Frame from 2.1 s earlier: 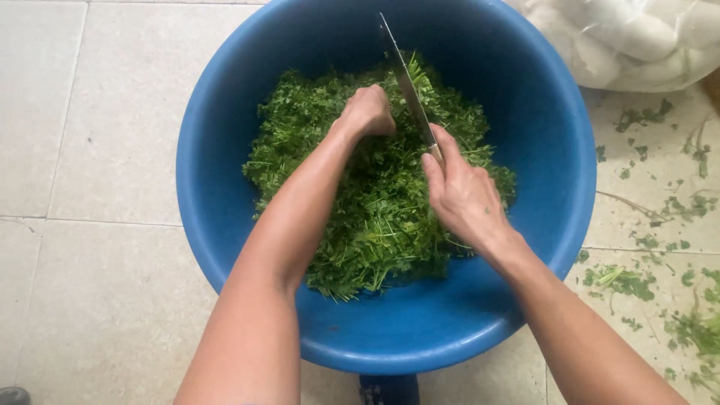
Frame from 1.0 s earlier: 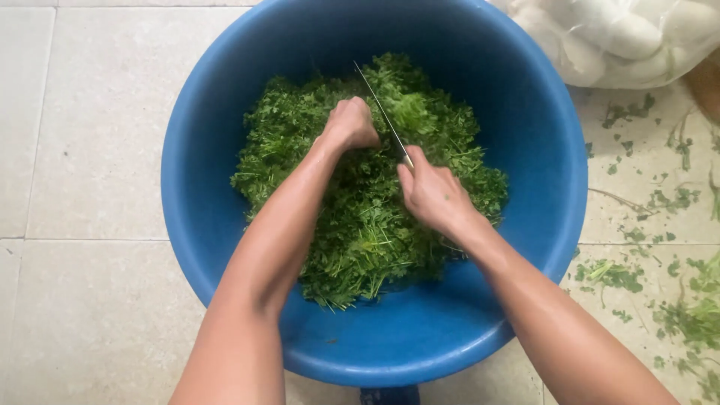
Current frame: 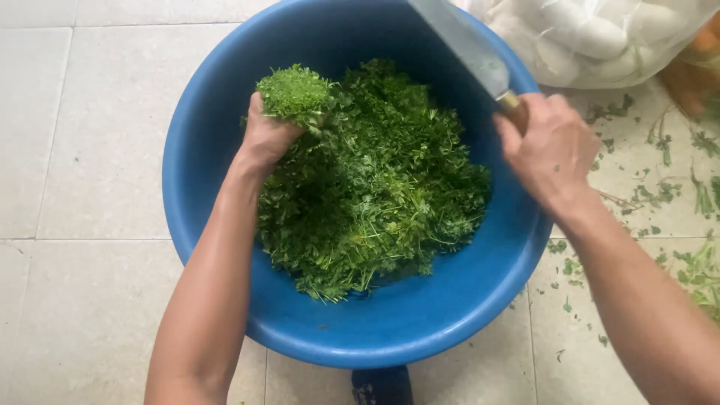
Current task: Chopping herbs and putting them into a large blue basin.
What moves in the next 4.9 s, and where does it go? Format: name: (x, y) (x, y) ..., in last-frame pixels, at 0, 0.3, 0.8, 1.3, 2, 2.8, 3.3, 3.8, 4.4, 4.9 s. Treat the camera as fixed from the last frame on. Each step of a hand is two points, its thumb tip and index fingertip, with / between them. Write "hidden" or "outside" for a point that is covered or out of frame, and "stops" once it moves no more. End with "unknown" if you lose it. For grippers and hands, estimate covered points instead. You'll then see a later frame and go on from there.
wooden-handled cleaver: (486, 68) (521, 73) (501, 69) (501, 69) (501, 69) (541, 64) (366, 130) (376, 144) (368, 139) (431, 129)
bunch of herb stalks: (295, 99) (350, 114) (415, 142) (392, 168) (358, 137) (363, 114) (360, 118) (357, 117) (357, 126) (342, 148)
left hand: (321, 113)/(321, 94) (365, 129)/(366, 108) (430, 191)/(385, 65) (421, 217)/(395, 143) (368, 178)/(360, 151) (363, 147)/(345, 134) (359, 147)/(348, 133) (356, 144)/(343, 136) (353, 146)/(344, 137) (346, 166)/(330, 148)
right hand: (494, 124)/(515, 112) (530, 121)/(560, 84) (384, 166)/(428, 71) (385, 141)/(401, 91) (371, 97)/(385, 82) (537, 120)/(560, 75) (385, 178)/(391, 140) (394, 189)/(399, 151) (386, 184)/(391, 155) (457, 184)/(464, 149)

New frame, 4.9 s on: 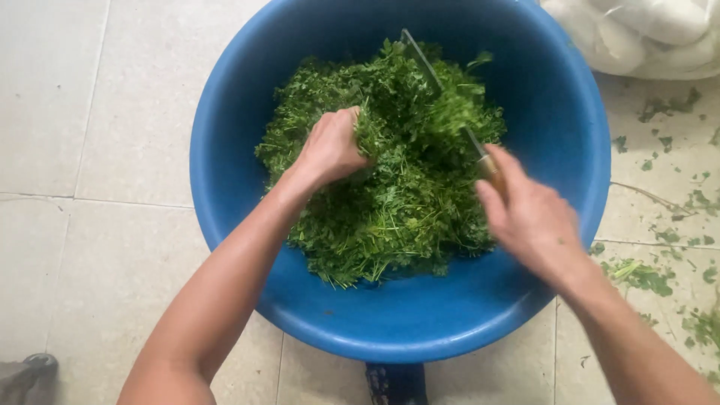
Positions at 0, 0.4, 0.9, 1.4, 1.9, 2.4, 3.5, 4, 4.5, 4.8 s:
wooden-handled cleaver: (464, 126) (510, 173) (552, 161) outside outside stops
bunch of herb stalks: (367, 137) (372, 166) (404, 171) (400, 190) (449, 171) (444, 169) (443, 169) hidden hidden hidden
left hand: (369, 156)/(355, 136) (376, 182)/(363, 156) (419, 194)/(410, 153) (412, 214)/(414, 181) (437, 186)/(440, 151) (428, 177)/(434, 141) (465, 207)/(456, 101) (468, 190)/(443, 105) (392, 153)/(400, 119) (388, 230)/(399, 207)
right hand: (483, 185)/(494, 149) (527, 214)/(536, 209) (581, 207)/(579, 238) (718, 379)/outside (682, 218)/(677, 206) (444, 145)/(447, 133) (467, 134)/(462, 133) (501, 134)/(497, 128) outside (688, 365)/outside

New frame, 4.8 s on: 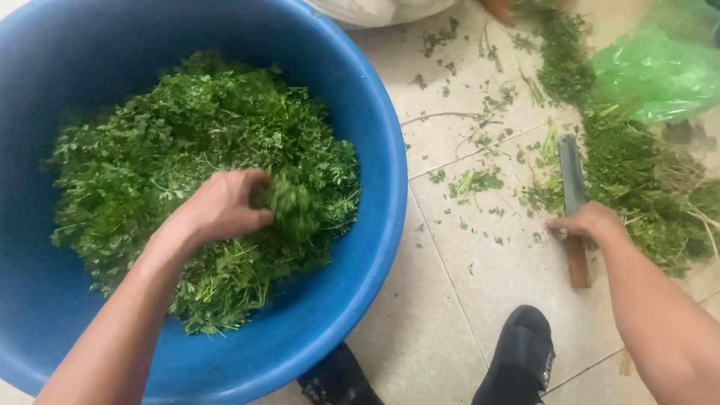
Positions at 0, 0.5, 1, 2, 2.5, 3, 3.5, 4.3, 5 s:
wooden-handled cleaver: (575, 205) (639, 172) (638, 113) hidden hidden hidden hidden hidden hidden
pile of chopped green herbs: (202, 180) (202, 180) (223, 169) (248, 118) (250, 113) (219, 84) (209, 64) (199, 78) (192, 79)
left hand: (262, 216)/(268, 191) (244, 200)/(234, 194) (259, 120)/(247, 67) (247, 168)/(237, 132) (197, 157)/(167, 123) (181, 114)/(143, 68) (114, 91)/(83, 72) (212, 128)/(201, 102) (233, 164)/(221, 147)
right hand: (553, 223)/(579, 225) (618, 201)/(620, 211) (627, 145)/(630, 153) outside (252, 73)/(247, 27) (262, 72)/(215, 35) outside (281, 94)/(271, 86) (265, 114)/(215, 97)

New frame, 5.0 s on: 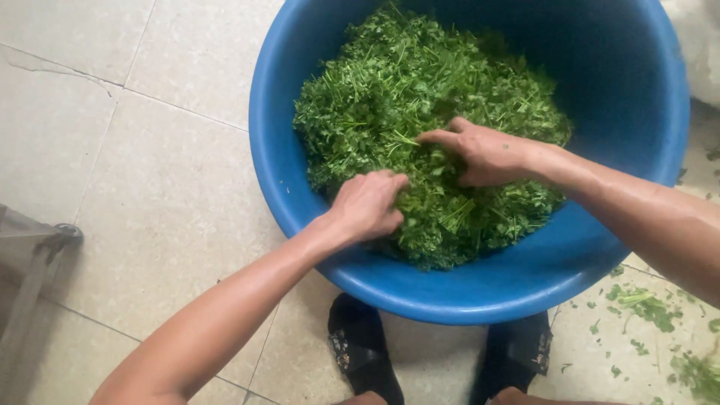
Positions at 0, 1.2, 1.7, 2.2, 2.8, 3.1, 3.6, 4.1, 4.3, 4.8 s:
pile of chopped green herbs: (428, 141) (426, 140) (426, 140) (426, 140) (426, 140) (426, 140) (430, 171) (441, 141) (446, 147) (438, 167)
long pale green herb stem: (405, 138) (463, 162) (443, 150) (439, 179) (437, 152) (439, 191) hidden hidden hidden hidden
left hand: (394, 208)/(396, 185) (405, 167)/(401, 149) (423, 164)/(427, 156) (431, 181)/(431, 175) (429, 164)/(435, 139) (422, 181)/(416, 127) (383, 111)/(347, 98) (366, 111)/(373, 83) (357, 79)/(353, 61) (379, 74)/(335, 79)
right hand: (452, 180)/(422, 135) (479, 175)/(477, 165) (473, 139)/(464, 119) (451, 180)/(447, 174) (450, 156)/(442, 149) (456, 181)/(447, 170) (433, 117)/(462, 66) (531, 93)/(504, 64) (538, 94)/(536, 87) (468, 66)/(497, 39)

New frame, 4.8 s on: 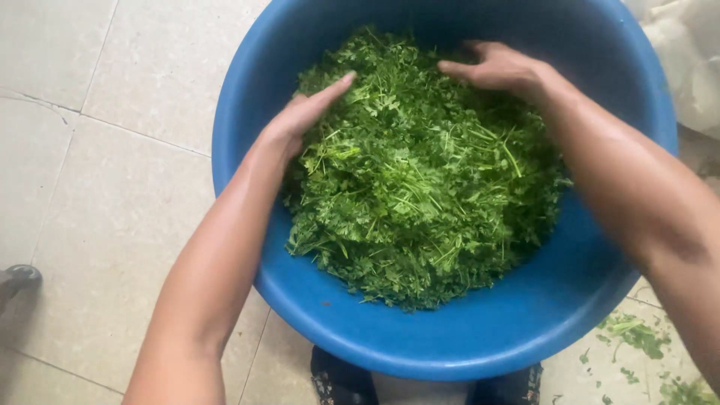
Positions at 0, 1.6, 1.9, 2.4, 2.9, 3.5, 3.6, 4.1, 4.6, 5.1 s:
pile of chopped green herbs: (419, 174) (431, 146) (427, 146) (428, 155) (430, 166) (414, 148) (409, 150) (415, 156) (421, 159) (420, 129)
left hand: (352, 82)/(311, 89) (314, 38)/(332, 38) (344, 39)/(346, 26) (342, 118)/(290, 107) (373, 136)/(330, 115) (358, 168)/(337, 168) (393, 188)/(371, 189) (404, 214)/(411, 218) (405, 209)/(402, 202) (378, 97)/(365, 66)

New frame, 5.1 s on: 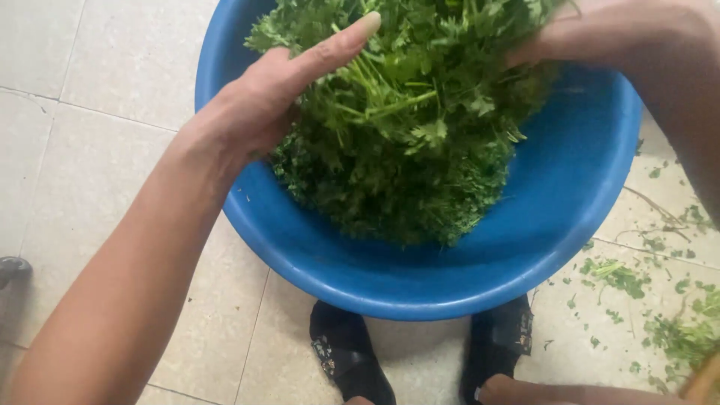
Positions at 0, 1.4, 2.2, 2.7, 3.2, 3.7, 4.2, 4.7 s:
pile of chopped green herbs: (405, 101) (401, 130) (405, 135) (414, 134) (400, 139) (399, 128) (419, 153) (410, 144)
left hand: (354, 69)/(348, 41) (344, 189)/(326, 128) (322, 83)/(340, 89) (347, 49)/(338, 41) (354, 71)/(341, 21) (372, 189)/(370, 150) (351, 106)/(315, 56) (376, 187)/(370, 143)
right hand: (535, 61)/(514, 51) (450, 133)/(477, 72) (459, 94)/(464, 37) (477, 46)/(466, 38) (400, 125)/(382, 50) (423, 184)/(399, 149) (468, 59)/(509, 2) (473, 144)/(463, 92)

